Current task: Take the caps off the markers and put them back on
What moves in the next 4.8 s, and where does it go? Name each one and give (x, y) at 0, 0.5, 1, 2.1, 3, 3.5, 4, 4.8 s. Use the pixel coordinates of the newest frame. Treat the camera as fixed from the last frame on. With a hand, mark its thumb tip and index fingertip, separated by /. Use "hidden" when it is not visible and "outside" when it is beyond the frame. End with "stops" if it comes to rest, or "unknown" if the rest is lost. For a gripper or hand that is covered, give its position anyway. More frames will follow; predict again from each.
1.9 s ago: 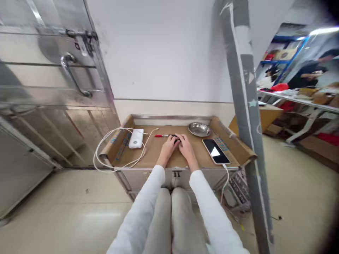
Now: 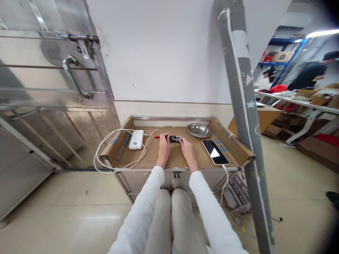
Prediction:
left hand: (169, 137)/(169, 135) (174, 140)/(175, 139) (171, 141)/(174, 141) (171, 148)/(174, 147) (183, 151)/(187, 149) (184, 155)/(190, 153) (185, 152)/(187, 154) (175, 145)/(177, 144)
right hand: (181, 141)/(178, 140) (182, 140)/(179, 139) (180, 141)/(178, 140) (180, 141)/(179, 140) (191, 137)/(190, 135) (193, 137)/(191, 136) (191, 137)/(188, 135) (180, 144)/(176, 138)

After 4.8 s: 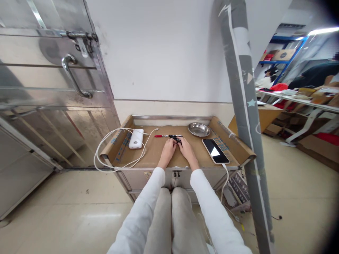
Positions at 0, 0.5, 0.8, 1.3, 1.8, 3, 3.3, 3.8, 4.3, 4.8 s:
red marker: (162, 136) (162, 136) (162, 136) (162, 136) (162, 136) (164, 138) (164, 138) (175, 145) (176, 141) (175, 139)
left hand: (175, 144)/(177, 143) (174, 145)/(177, 145) (174, 143)/(176, 142) (172, 143)/(173, 140) (165, 141)/(165, 137) (165, 139)/(163, 139) (164, 139)/(162, 140) (180, 145)/(181, 143) (177, 142)/(176, 137) (173, 138)/(173, 134)

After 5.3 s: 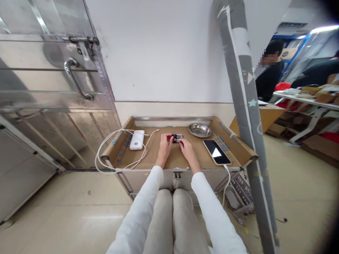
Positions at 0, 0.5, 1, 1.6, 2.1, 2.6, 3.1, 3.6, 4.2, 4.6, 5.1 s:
left hand: (172, 138)/(171, 136) (171, 137)/(171, 137) (172, 138)/(172, 139) (172, 138)/(172, 140) (174, 140)/(174, 142) (175, 142)/(174, 143) stops

